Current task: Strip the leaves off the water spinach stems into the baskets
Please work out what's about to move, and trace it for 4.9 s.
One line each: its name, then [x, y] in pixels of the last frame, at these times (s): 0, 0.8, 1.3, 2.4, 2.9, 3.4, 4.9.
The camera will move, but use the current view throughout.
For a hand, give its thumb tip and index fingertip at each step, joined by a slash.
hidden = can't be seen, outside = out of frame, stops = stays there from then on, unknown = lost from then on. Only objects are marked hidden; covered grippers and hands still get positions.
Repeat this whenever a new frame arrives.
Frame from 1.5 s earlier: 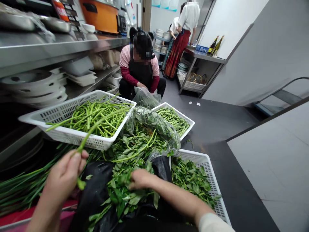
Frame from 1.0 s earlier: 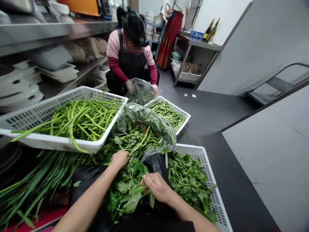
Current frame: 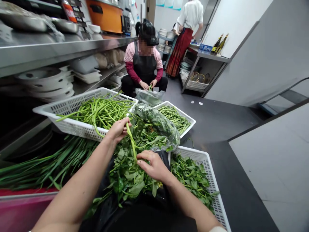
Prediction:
water spinach stem: [132, 140] [144, 134] hidden [137, 141] [137, 150] [109, 150] [135, 122]
left hand: [132, 116]/[129, 122] [144, 120]/[138, 127] unknown
right hand: [137, 163]/[135, 166] [147, 147]/[150, 150] [175, 163]/[175, 165] [136, 151]/[135, 159] unknown

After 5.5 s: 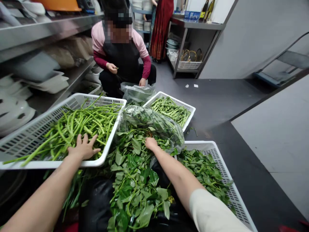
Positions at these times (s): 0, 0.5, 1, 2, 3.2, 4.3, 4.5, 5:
water spinach stem: hidden [126, 139] [108, 192] [118, 181] [147, 192] [141, 193] [146, 195] [133, 191]
left hand: [103, 140]/[96, 136] [121, 142]/[122, 139] [95, 147]/[97, 151] [108, 169]/[108, 169] [152, 192]/[153, 188] [145, 213]/[145, 210] [142, 217]/[144, 217] [126, 221]/[128, 217]
right hand: [146, 143]/[145, 143] [139, 138]/[132, 138] [147, 157]/[142, 155] [149, 162]/[153, 162] [149, 196]/[147, 206] [144, 190]/[147, 180] [136, 212]/[137, 205] [156, 169]/[146, 172]

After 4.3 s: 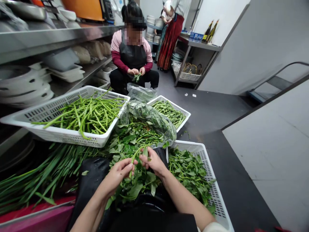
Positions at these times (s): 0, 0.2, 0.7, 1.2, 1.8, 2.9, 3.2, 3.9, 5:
water spinach stem: hidden hidden hidden hidden hidden [128, 123] [125, 140] [126, 139] [136, 144]
left hand: [138, 164]/[137, 167] [135, 165]/[136, 171] [124, 168]/[123, 172] [120, 172]/[122, 178] [87, 116]/[75, 108] [131, 126]/[129, 130] [118, 121]/[117, 124] [124, 132]/[123, 132] [145, 151]/[136, 160]
right hand: [139, 155]/[141, 152] [131, 163]/[131, 165] [149, 144]/[140, 147] [141, 157]/[145, 160] [128, 181]/[125, 167] [150, 161]/[148, 164] [154, 145]/[152, 144] [147, 148]/[147, 153] [164, 156]/[164, 154]

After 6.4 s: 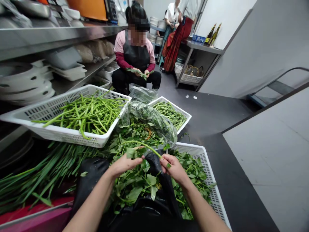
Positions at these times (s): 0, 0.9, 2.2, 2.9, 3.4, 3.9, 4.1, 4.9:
water spinach stem: hidden hidden [127, 145] [124, 145] [127, 145] [133, 149] [140, 151] [144, 151]
left hand: [146, 159]/[145, 153] [120, 158]/[120, 150] [119, 122]/[117, 126] [117, 136]/[116, 135] [123, 142]/[123, 141] [134, 147]/[134, 145] [144, 151]/[144, 149] [146, 159]/[138, 167]
right hand: [158, 158]/[163, 167] [133, 114]/[132, 115] [143, 153]/[139, 158] [155, 137]/[156, 139] [135, 156]/[139, 159] [169, 162]/[169, 163] [146, 164]/[148, 168] [146, 166]/[153, 168]

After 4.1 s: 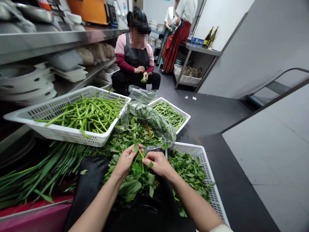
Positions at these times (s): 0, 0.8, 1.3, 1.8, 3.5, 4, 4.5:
water spinach stem: [138, 148] [141, 148] [139, 149] [143, 156] hidden hidden hidden
left hand: [141, 147]/[142, 146] [144, 155]/[136, 163] [141, 149]/[142, 156] [123, 133]/[119, 134] unknown
right hand: [144, 160]/[146, 165] [144, 162]/[150, 164] [135, 169]/[142, 172] [149, 178]/[153, 182] [172, 163]/[174, 157] [189, 202]/[184, 193] [172, 144]/[170, 138]

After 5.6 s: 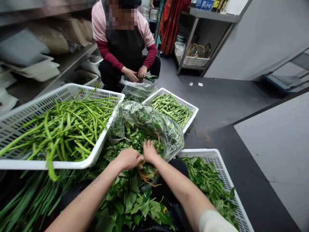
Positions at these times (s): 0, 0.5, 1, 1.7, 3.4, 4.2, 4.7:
bunch of leafy water spinach: [140, 126] [139, 124] [138, 126] [135, 145] [128, 151] [124, 166] hidden
left hand: [142, 157]/[138, 159] [131, 133]/[125, 129] unknown
right hand: [145, 155]/[144, 145] [154, 130]/[153, 129] [137, 132]/[144, 128] [149, 163]/[145, 153] [133, 177]/[129, 168] [171, 181]/[170, 177] [196, 156]/[197, 153]

